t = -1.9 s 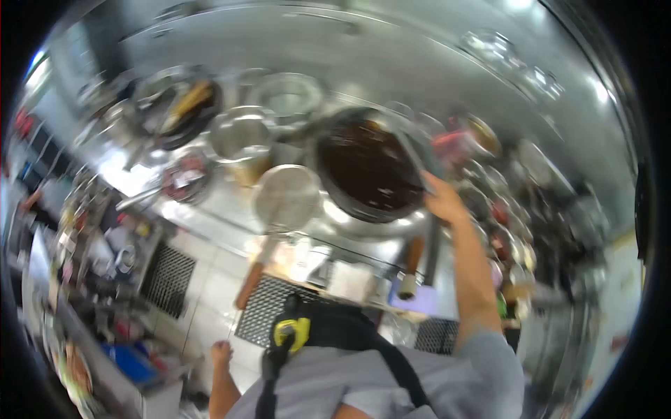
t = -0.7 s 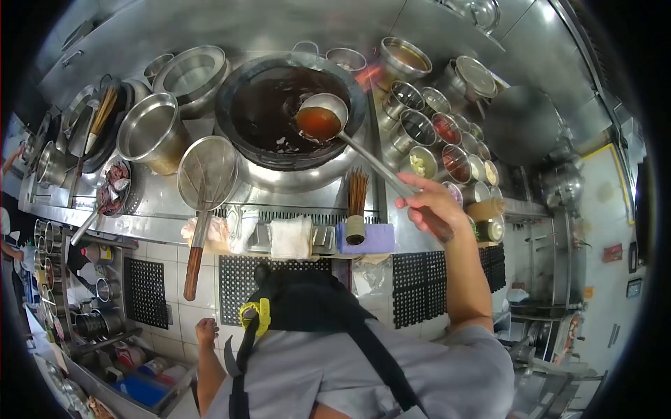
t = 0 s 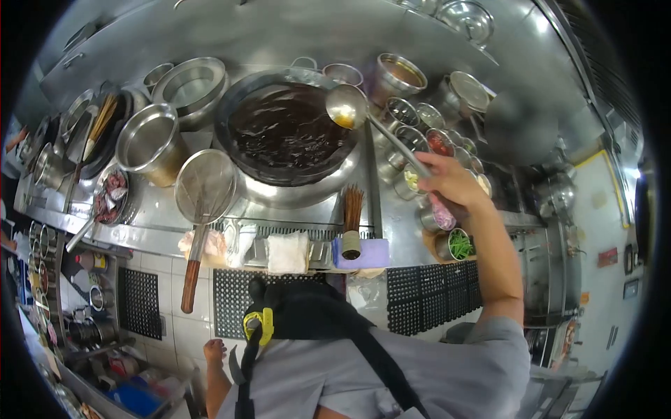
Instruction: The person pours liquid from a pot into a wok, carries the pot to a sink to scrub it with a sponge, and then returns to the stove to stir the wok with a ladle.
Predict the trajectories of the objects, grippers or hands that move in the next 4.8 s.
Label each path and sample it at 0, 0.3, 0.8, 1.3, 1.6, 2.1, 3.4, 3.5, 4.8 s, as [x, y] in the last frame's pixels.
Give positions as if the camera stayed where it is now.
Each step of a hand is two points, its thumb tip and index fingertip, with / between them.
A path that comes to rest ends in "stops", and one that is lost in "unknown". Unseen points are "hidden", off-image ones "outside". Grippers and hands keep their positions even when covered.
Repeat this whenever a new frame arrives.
long steel ladle with wooden grip: [390, 138] [364, 111] [292, 109] [300, 128] [343, 121] [337, 119] [335, 151] [368, 155] [372, 232]
left hand: [219, 340]/[220, 340] [222, 340]/[222, 340] [214, 348]/[217, 350] [212, 343]/[213, 343] [219, 343]/[220, 342] [234, 315]/[236, 317] [296, 181]/[285, 185] [299, 180]/[289, 185] [159, 230]/[158, 218]
right hand: [423, 186]/[416, 159] [383, 151]/[379, 125] [308, 153]/[304, 129] [332, 187]/[327, 157] [362, 175]/[362, 142] [346, 203]/[354, 169] [340, 240]/[349, 211] [364, 256]/[376, 228] [338, 263]/[335, 264]

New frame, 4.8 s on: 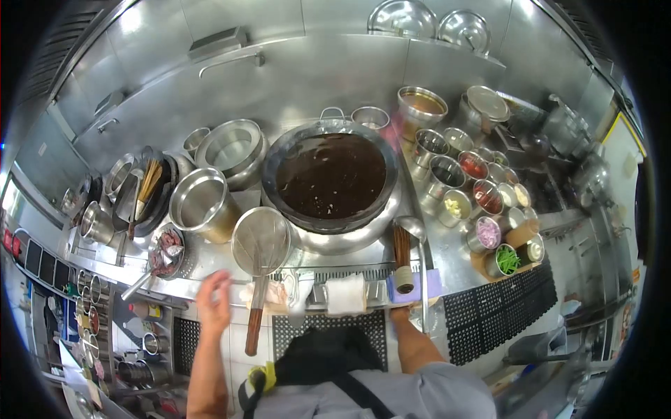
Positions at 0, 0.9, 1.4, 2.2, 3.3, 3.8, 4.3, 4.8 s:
long steel ladle with wooden grip: [423, 267] [423, 267] [423, 267] [423, 267] [411, 275] [405, 214] [343, 187] [325, 188]
left hand: [225, 283]/[223, 272] [268, 399]/[270, 400] [278, 403]/[279, 403] [278, 402]/[279, 401] [243, 318]/[257, 318] [245, 320]/[254, 318] [253, 383]/[250, 382] [254, 386]/[256, 385]
right hand: [394, 299]/[391, 301] [385, 301]/[384, 304] [379, 307]/[381, 305] [387, 300]/[387, 302] [410, 322]/[426, 305] [394, 283]/[418, 251] [349, 222]/[354, 201] [344, 184]/[340, 186]

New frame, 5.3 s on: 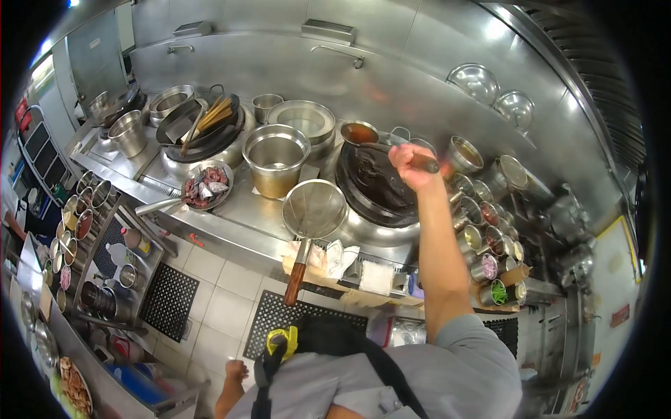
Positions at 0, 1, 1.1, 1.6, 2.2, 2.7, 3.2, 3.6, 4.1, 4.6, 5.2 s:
long steel ladle with wooden grip: [384, 147] [319, 155] [343, 151] [411, 181] [378, 151] [328, 151] [412, 167] [417, 186] [380, 150] [322, 147] [419, 177]
left hand: [241, 361]/[243, 362] [242, 357]/[243, 358] [240, 355]/[242, 356] [242, 357]/[243, 356] [241, 357]/[242, 356] [241, 363]/[243, 365] [242, 351]/[244, 351] [243, 350]/[244, 347] [243, 355]/[244, 354] [241, 360]/[242, 359] [243, 350]/[246, 349]
right hand: [405, 144]/[399, 146] [336, 192]/[335, 167] [361, 189]/[362, 164] [415, 203]/[414, 197] [404, 149]/[399, 152] [328, 172]/[336, 156] [412, 195]/[412, 179] [432, 191]/[429, 192] [400, 147]/[396, 149] [324, 168]/[332, 155] [416, 209]/[420, 189]

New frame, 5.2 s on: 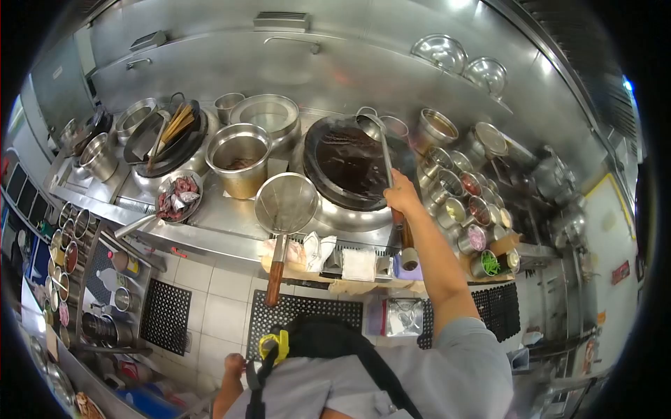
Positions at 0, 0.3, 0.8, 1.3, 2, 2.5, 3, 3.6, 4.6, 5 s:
long steel ladle with wooden grip: [386, 157] [396, 164] [390, 178] [438, 253] [416, 241] hidden hidden hidden hidden hidden
black wok with loop handles: [165, 134] [165, 134] [165, 134] [165, 134] [165, 134] [165, 134] [165, 134] [164, 139] [146, 151] [134, 165]
steel ladle with brown handle: [158, 137] [158, 137] [158, 137] [158, 137] [158, 137] [158, 137] [158, 137] [158, 141] [143, 152] [131, 167]
bamboo wok brush with white band: [175, 126] [175, 126] [175, 126] [175, 126] [175, 126] [175, 126] [175, 126] [170, 133] [152, 142] [139, 158]
rectangular steel scoop: [146, 137] [146, 137] [146, 137] [146, 137] [146, 137] [146, 137] [146, 137] [145, 140] [128, 154] [117, 173]
left hand: [240, 355]/[243, 354] [239, 353]/[241, 351] [245, 346]/[245, 344] [258, 339]/[259, 341] [245, 355]/[245, 356] [195, 379]/[197, 377] [112, 234]/[120, 235] [135, 158]/[139, 160] [128, 185]/[129, 181] [117, 204]/[117, 201]
right hand: [388, 190]/[390, 169] [394, 199]/[402, 179] [394, 229]/[402, 206] [431, 310]/[440, 291] [388, 250]/[390, 234] [184, 279]/[178, 266] [143, 256]/[139, 248] [151, 217]/[152, 214] [130, 181]/[132, 181] [121, 204]/[127, 204]

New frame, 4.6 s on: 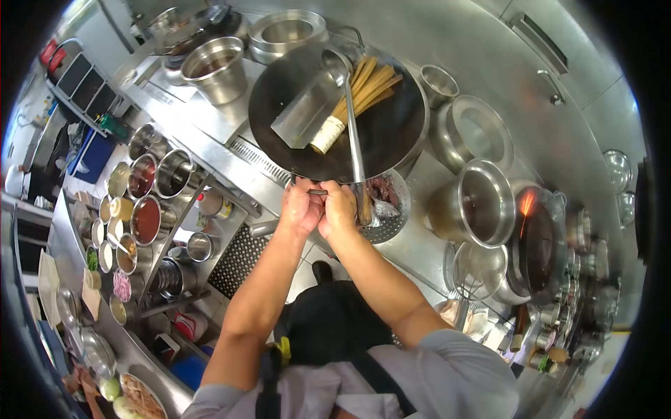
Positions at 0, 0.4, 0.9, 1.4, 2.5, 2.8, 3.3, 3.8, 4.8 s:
black wok with loop handles: [337, 112] [319, 134] [203, 276] [220, 344] [267, 274] [270, 258] [279, 238] [273, 219] hidden
steel ladle with brown handle: [351, 126] [331, 153] [221, 318] [233, 361] [273, 279] [276, 263] [286, 243] [278, 227] hidden
bamboo wok brush with white band: [354, 105] [335, 130] [211, 262] [226, 333] [272, 270] [274, 255] [282, 238] [276, 218] hidden
rectangular steel scoop: [308, 109] [284, 141] [167, 298] [207, 364] [258, 277] [262, 260] [271, 238] [267, 214] hidden
left hand: [313, 181]/[314, 171] [294, 220]/[293, 214] [221, 376]/[211, 371] [251, 397]/[244, 393] [275, 307]/[271, 299] [277, 288]/[274, 282] [283, 265]/[281, 260] [288, 247]/[283, 241] [398, 345]/[397, 338]
right hand: [325, 181]/[325, 178] [301, 221]/[305, 214] [282, 374]/[275, 352] [327, 281]/[315, 270] [334, 264]/[324, 260] [334, 262]/[326, 258] [342, 261]/[332, 260] [338, 262]/[327, 261] [444, 403]/[441, 394]

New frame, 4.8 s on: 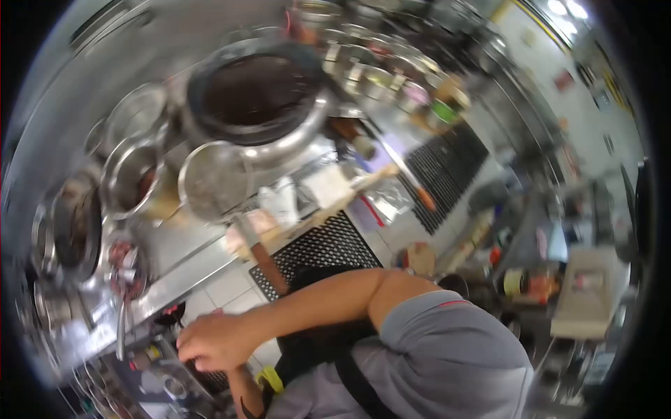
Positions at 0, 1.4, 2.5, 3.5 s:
left hand: [215, 321]/[212, 316] [439, 218]/[435, 216] [468, 167]/[464, 167] [438, 132]/[433, 131]
right hand: [202, 363]/[190, 356] [518, 266]/[517, 264] [525, 183]/[523, 184] [501, 171]/[500, 174]

